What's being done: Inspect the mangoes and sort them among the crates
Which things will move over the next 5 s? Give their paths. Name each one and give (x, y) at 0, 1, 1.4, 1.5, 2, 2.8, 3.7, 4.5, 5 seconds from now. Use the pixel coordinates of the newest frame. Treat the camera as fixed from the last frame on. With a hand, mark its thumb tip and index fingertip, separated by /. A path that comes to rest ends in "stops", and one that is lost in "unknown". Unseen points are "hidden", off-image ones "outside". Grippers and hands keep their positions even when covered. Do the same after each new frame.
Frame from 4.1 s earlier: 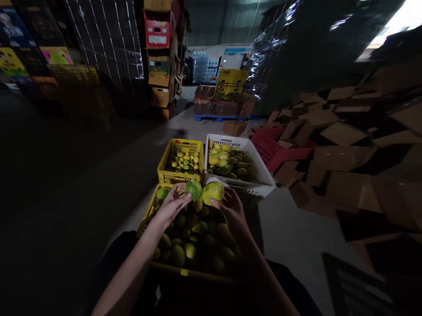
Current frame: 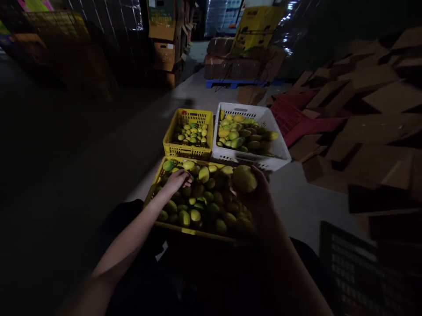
large yellow mango: (244, 179) (247, 180) (231, 173) (229, 173) (218, 174) (227, 165) stops
small yellow mango: hidden (197, 169) (210, 171) (208, 169) (201, 161) (193, 160) (202, 161) (202, 161) (197, 159)
left hand: (189, 176)/(191, 178) (201, 170)/(195, 172) (215, 167)/(213, 169) (219, 172)/(211, 168) (212, 167)/(200, 156) (201, 154)/(200, 162) (210, 171)/(202, 152) (211, 171)/(203, 151) unknown
right hand: (247, 167)/(241, 168) (253, 168)/(247, 171) (239, 160)/(229, 161) (240, 159)/(227, 159) (221, 164)/(217, 163) (234, 161)/(218, 163) (213, 173)/(234, 159) stops

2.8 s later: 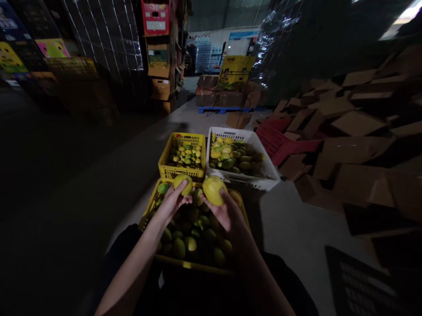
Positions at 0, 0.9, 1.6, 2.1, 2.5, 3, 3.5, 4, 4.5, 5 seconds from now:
large yellow mango: (214, 190) (216, 192) (216, 192) (217, 190) (218, 194) (206, 197) (209, 195) (214, 190) (214, 190) (213, 202)
small yellow mango: (183, 184) (192, 185) (192, 185) (187, 183) (184, 181) (178, 189) (179, 182) (192, 185) (187, 182) (183, 187)
left hand: (190, 179)/(191, 186) (199, 195)/(192, 176) (200, 195)/(193, 176) unknown
right hand: (220, 185)/(207, 186) (202, 197)/(221, 184) (202, 196)/(221, 183) (204, 194)/(222, 182) (223, 183)/(215, 184) (209, 190)/(203, 187) (207, 188)/(212, 186) (204, 197)/(223, 183) (217, 191)/(219, 181) (215, 188)/(206, 191)

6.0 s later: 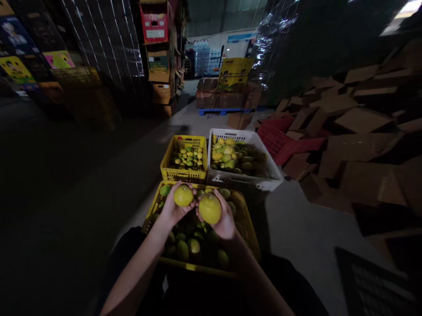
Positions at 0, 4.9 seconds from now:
left hand: (183, 179)/(189, 187) (212, 213)/(206, 217)
right hand: (212, 189)/(204, 195) (215, 183)/(217, 190)

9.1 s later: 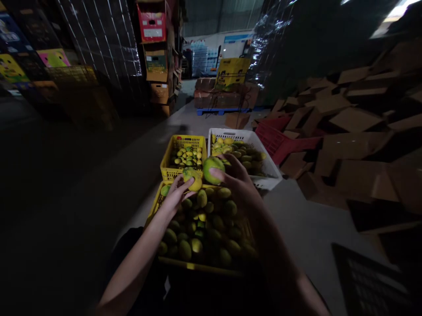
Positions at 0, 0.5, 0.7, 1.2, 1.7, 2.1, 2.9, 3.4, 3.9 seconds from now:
green mango: (213, 169) (211, 180) (211, 182) (198, 178) (187, 175) (195, 179) (195, 188) (194, 178) (197, 177)
mottled yellow-green mango: (193, 180) (189, 178) (194, 183) (190, 196) (207, 185) (213, 182) (212, 188) (214, 181) (212, 179)
left hand: (194, 178)/(190, 176) (195, 180)/(193, 175) (199, 183)/(196, 177) (187, 182)/(191, 185) (193, 175)/(187, 171) (204, 189)/(191, 171) (189, 175)/(199, 192) (201, 184)/(189, 174) (191, 178)/(189, 173)

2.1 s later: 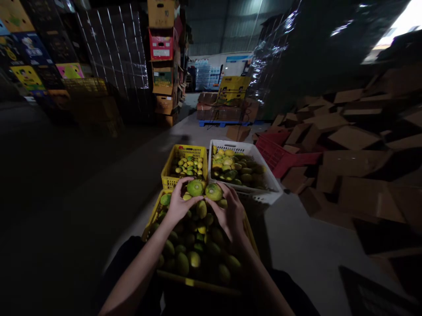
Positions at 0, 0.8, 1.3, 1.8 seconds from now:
green mango: (195, 188) (195, 197) (195, 187) (197, 186)
left hand: (204, 198)/(192, 180) (189, 184)/(199, 201) (201, 193)/(189, 183) (191, 187)/(189, 182)
right hand: (211, 195)/(214, 183) (213, 187)/(206, 195) (205, 200)/(217, 190) (217, 192)/(217, 184)

